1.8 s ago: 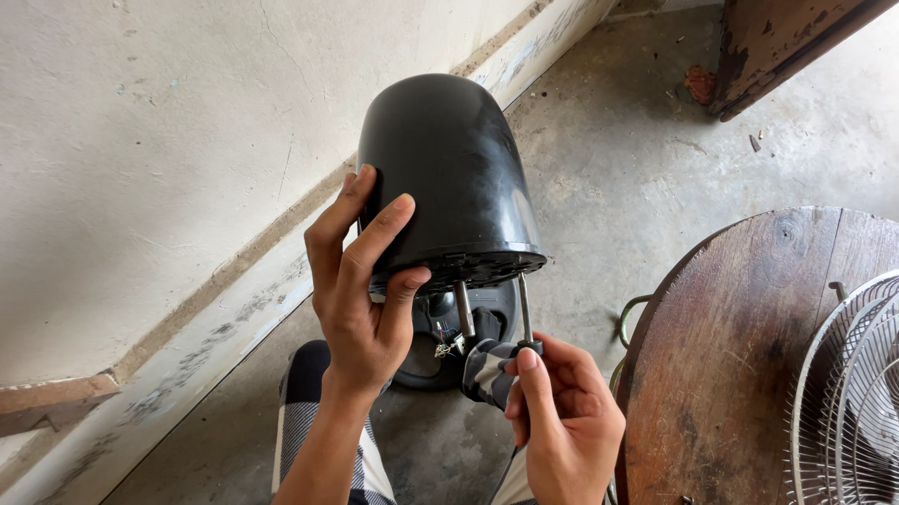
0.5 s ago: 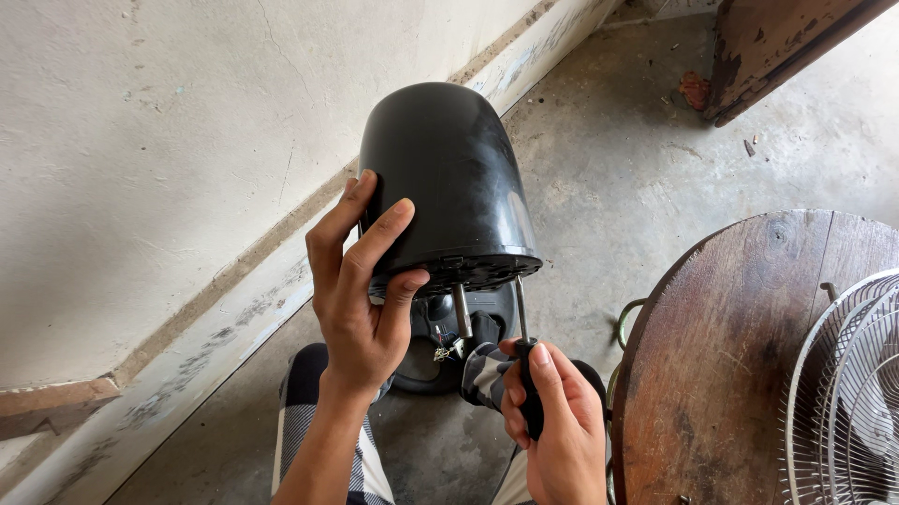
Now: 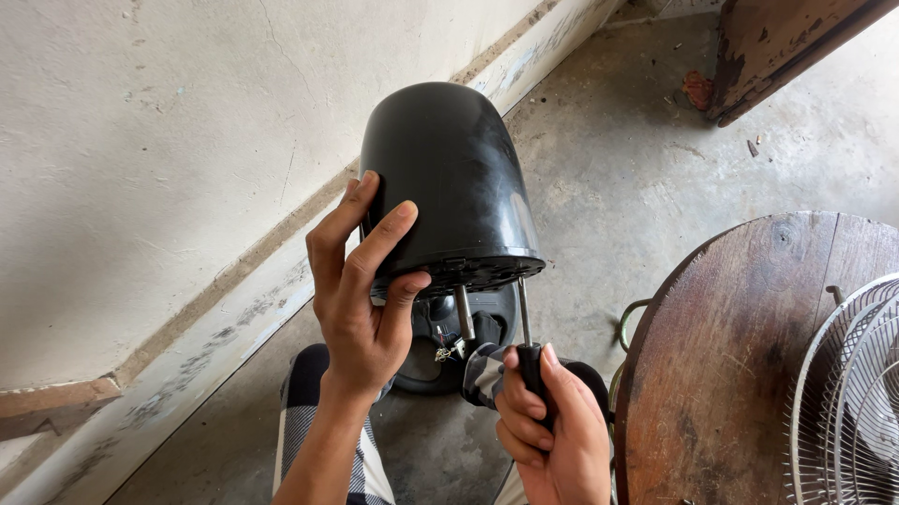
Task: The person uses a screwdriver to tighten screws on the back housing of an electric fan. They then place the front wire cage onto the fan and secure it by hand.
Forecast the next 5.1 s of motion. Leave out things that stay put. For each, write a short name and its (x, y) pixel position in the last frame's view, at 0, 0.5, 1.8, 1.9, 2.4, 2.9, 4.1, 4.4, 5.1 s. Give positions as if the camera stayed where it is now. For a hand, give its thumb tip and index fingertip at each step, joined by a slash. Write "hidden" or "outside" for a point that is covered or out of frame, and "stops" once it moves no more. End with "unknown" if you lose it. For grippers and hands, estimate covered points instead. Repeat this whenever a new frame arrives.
black-handled screwdriver: (530, 356) (532, 355) (525, 362) (525, 362) (534, 358) (529, 365) (571, 357) (584, 312) (577, 262)
left hand: (431, 275)/(411, 216) (432, 274)/(411, 214) (433, 278)/(413, 220) (433, 278)/(413, 218) (434, 283)/(413, 220) (437, 283)/(412, 221) (462, 287)/(421, 221) (484, 302)/(432, 232) (495, 282)/(434, 216)
right hand: (556, 350)/(509, 361) (544, 346)/(541, 370) (550, 349)/(499, 360) (551, 348)/(498, 359) (536, 362)/(530, 353) (543, 357)/(507, 355) (576, 350)/(550, 335) (565, 303)/(567, 274) (567, 252)/(561, 247)

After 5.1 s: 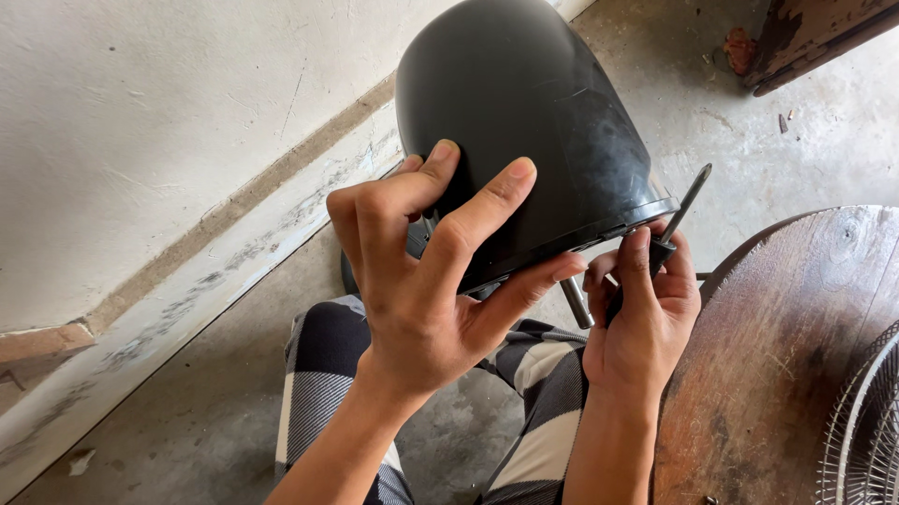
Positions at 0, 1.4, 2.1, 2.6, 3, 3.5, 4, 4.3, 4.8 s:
black fan motor housing: (520, 137) (531, 137) (534, 139) (553, 135) (566, 142) (560, 141) (556, 142) (552, 138) (545, 136)
black-handled screwdriver: (656, 247) (651, 237) (643, 250) (637, 330) stops
left hand: (584, 274)/(515, 175) (588, 258)/(538, 181) (572, 257)/(524, 183) (567, 259)/(525, 188) (562, 254)/(528, 191) (559, 258)/(526, 193) (565, 268)/(530, 196) (569, 265)/(533, 197) (565, 269)/(526, 200)
right hand: (645, 233)/(635, 226) (643, 225)/(623, 208) (624, 242)/(618, 231) (625, 330)/(648, 309) (617, 336)/(646, 310) (623, 331)/(658, 309) (639, 329)/(649, 305) (620, 338)/(652, 312) (630, 336)/(658, 318)

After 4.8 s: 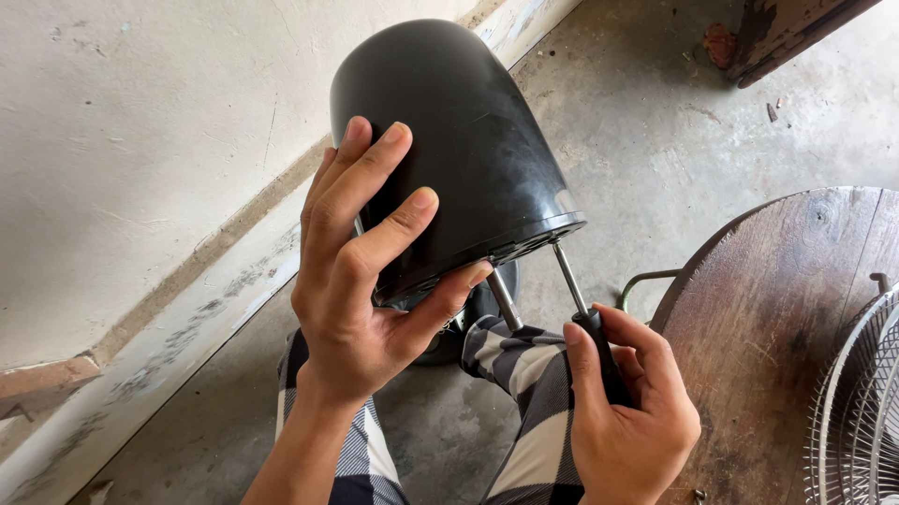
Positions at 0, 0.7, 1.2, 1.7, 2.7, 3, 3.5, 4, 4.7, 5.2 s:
black fan motor housing: (449, 151) (448, 154) (445, 168) (457, 171) (455, 172) (451, 173) (448, 171) (450, 171) (447, 170) (471, 152)
black-handled screwdriver: (589, 321) (578, 322) (587, 319) (601, 309) (604, 308) (597, 308) (607, 303) (601, 306) (591, 320) (568, 329)
left hand: (490, 268)/(433, 209) (489, 271)/(433, 210) (500, 270)/(441, 211) (510, 272)/(442, 204) (512, 273)/(445, 207) (517, 276)/(452, 211) (516, 268)/(448, 209) (519, 275)/(454, 215) (500, 281)/(445, 217) (487, 261)/(519, 168)
right hand: (578, 329)/(604, 309) (604, 318)/(560, 324) (571, 327)/(595, 308) (606, 313)/(608, 299) (608, 306)/(610, 295) (621, 296)/(587, 303) (591, 300)/(615, 284) (615, 295)/(596, 296) (590, 324)/(603, 306) (563, 336)/(579, 320)

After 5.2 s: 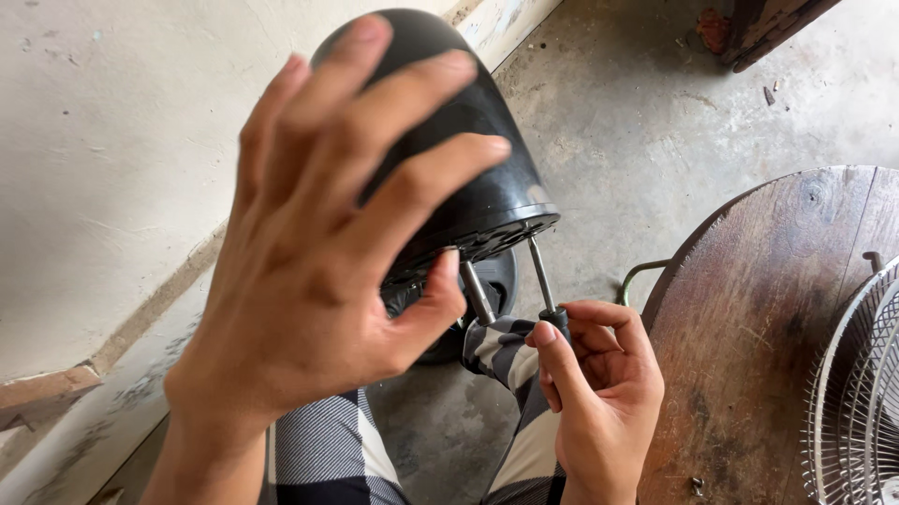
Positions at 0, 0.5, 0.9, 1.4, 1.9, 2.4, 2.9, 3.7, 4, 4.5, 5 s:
left hand: (455, 252)/(476, 154) (542, 232)/(540, 195) (542, 230)/(540, 194) (538, 225)/(537, 197) (537, 227)/(537, 195) (543, 233)/(538, 203) (541, 237)/(541, 204) (538, 237)/(541, 206) (536, 239)/(540, 208) (538, 237)/(539, 207) (545, 241)/(541, 207)
right hand: (548, 327)/(565, 310) (547, 325)/(564, 301) (560, 315)/(548, 303) (576, 305)/(531, 310) (568, 304)/(531, 311) (546, 319)/(537, 294) (534, 318)/(556, 286) (569, 307)/(526, 303) (572, 303)/(533, 314) (529, 322)/(548, 304) (554, 316)/(541, 305)

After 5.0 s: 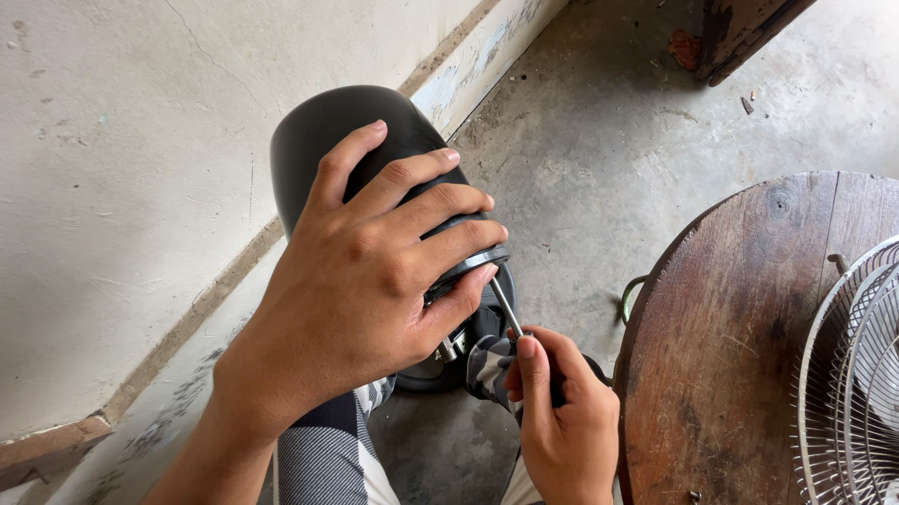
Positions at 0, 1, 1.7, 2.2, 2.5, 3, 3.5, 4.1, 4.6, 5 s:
black fan motor housing: (382, 187) (380, 188) (381, 187) (386, 187) (386, 193) (374, 212) stops
black-handled screwdriver: (528, 348) (522, 348) (521, 358) (526, 349) (563, 334) (538, 276) (543, 260) (545, 264) (545, 254) (555, 263)
left hand: (492, 279)/(489, 247) (489, 278)/(489, 247) (491, 278)/(491, 247) (505, 272)/(502, 218) (457, 280)/(439, 212) (371, 343)/(348, 275) (403, 320)/(379, 256) (407, 303)/(381, 235) (431, 315)/(394, 246) (425, 322)/(393, 252)
right hand: (524, 342)/(514, 332) (508, 359)/(521, 338) (540, 341)/(498, 359) (549, 334)/(500, 350) (542, 335)/(531, 310) (523, 276)/(523, 251) (533, 253)/(528, 237) (527, 256)/(532, 247) (522, 252)/(527, 239) (525, 262)/(540, 232)

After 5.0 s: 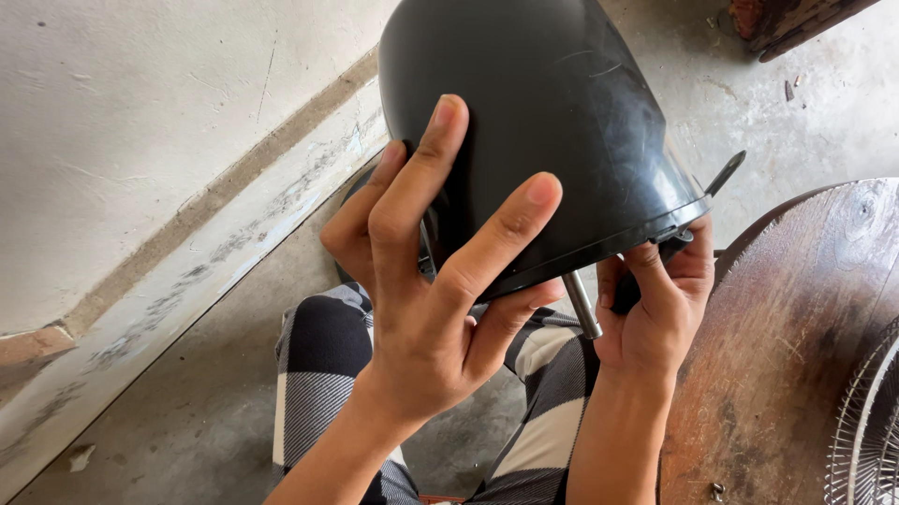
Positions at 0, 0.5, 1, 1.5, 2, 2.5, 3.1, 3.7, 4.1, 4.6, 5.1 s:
black fan motor housing: (534, 133) (525, 128) (526, 129) (530, 139) (520, 138) (513, 129) (526, 134) (523, 131) (533, 127) (526, 131) (524, 134)
black-handled screwdriver: (674, 238) (662, 229) (652, 228) (638, 228) (644, 223) (647, 207) (644, 227) (644, 239) (654, 248) (690, 280) (669, 265)
left hand: (563, 291)/(542, 190) (569, 267)/(528, 171) (579, 261)/(522, 164) (572, 269)/(536, 177) (582, 263)/(531, 179) (575, 246)/(523, 156) (557, 263)/(513, 181) (532, 285)/(493, 177) (530, 289)/(488, 177) (553, 287)/(518, 181) (566, 287)/(523, 191)
right hand: (638, 231)/(657, 199) (645, 219)/(639, 199) (627, 220)/(622, 210) (634, 220)/(625, 191) (642, 211)/(618, 200) (646, 196)/(625, 180) (674, 225)/(646, 191) (647, 235)/(626, 218) (623, 258)/(634, 217) (632, 245)/(660, 240) (637, 236)/(643, 236)

